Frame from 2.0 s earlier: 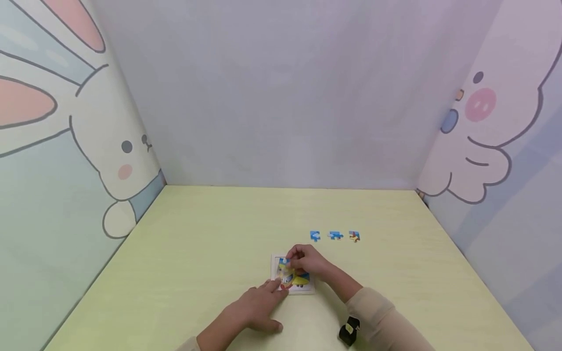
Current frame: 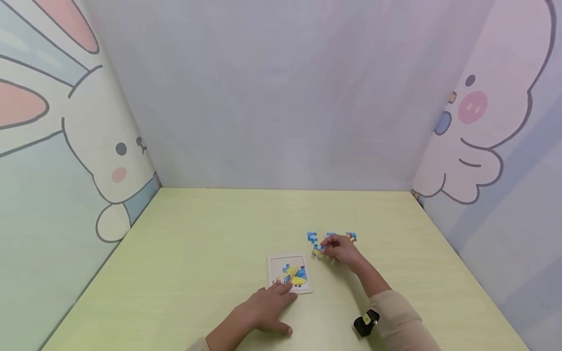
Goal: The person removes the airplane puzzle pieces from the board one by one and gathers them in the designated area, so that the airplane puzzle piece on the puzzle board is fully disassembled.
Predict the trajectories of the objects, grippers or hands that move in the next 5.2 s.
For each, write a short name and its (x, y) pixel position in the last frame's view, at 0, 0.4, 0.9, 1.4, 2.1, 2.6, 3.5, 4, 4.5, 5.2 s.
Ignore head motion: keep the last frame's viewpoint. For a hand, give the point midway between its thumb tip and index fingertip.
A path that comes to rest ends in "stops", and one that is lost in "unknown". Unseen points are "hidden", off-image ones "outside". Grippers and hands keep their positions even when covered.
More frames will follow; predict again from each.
right hand: (323, 251) (321, 252) (320, 253) (319, 253) (310, 258) (295, 266) (288, 273) stops

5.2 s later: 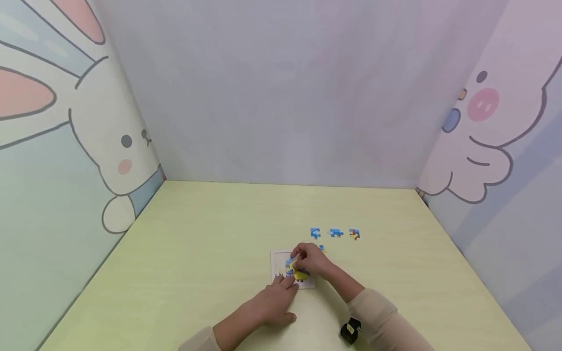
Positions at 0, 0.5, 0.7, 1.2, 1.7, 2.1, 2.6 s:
yellow and blue puzzle piece with airplane body: (292, 265) (292, 265) (294, 263) (301, 257) (314, 260) (326, 257) (336, 251)
left hand: (298, 307) (297, 307) (297, 305) (297, 305) (301, 302) (310, 301) (308, 302)
right hand: (292, 266) (293, 263) (294, 260) (302, 256) (315, 259) (326, 252) (337, 247)

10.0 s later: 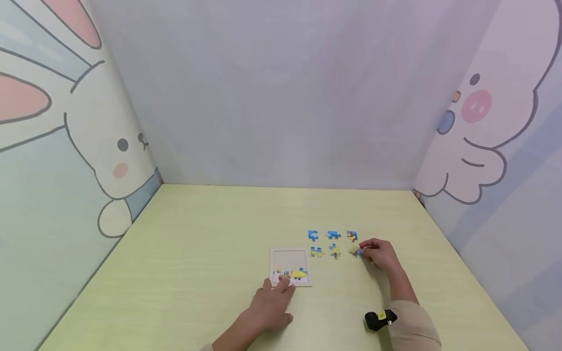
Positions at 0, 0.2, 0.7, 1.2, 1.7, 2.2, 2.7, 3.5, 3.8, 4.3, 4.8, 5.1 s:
right hand: (364, 253) (364, 253) (365, 249) (359, 248) (339, 251) (322, 257) (307, 258) (291, 257) (286, 259) (281, 269) (280, 274) (281, 275)

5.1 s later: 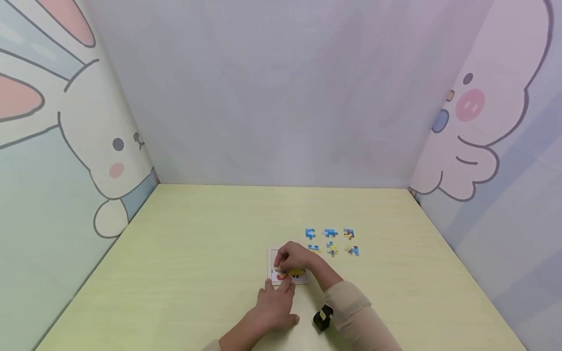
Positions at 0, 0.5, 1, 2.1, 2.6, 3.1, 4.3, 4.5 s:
white puzzle piece with red patch: (278, 275) (278, 274) (278, 273) (298, 264) (310, 267) (317, 269) stops
right hand: (277, 273) (277, 273) (277, 270) (299, 260) (314, 263) (322, 267) (319, 266) (316, 261)

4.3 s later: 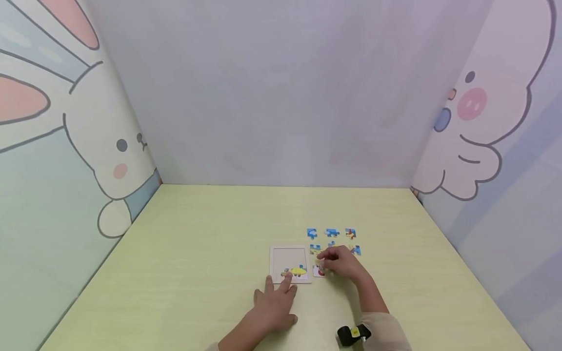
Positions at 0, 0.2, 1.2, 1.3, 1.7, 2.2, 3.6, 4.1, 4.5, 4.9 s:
white, yellow and orange puzzle piece: (288, 273) (288, 273) (287, 274) (287, 274) (286, 272) (286, 271) (285, 270) (288, 264) (293, 264) (308, 268)
left hand: (297, 308) (304, 305) (311, 303) stops
right hand: (321, 265) (318, 260) (288, 266) (288, 267) (287, 267) (286, 273) (285, 272) (287, 263) (292, 262) (309, 264)

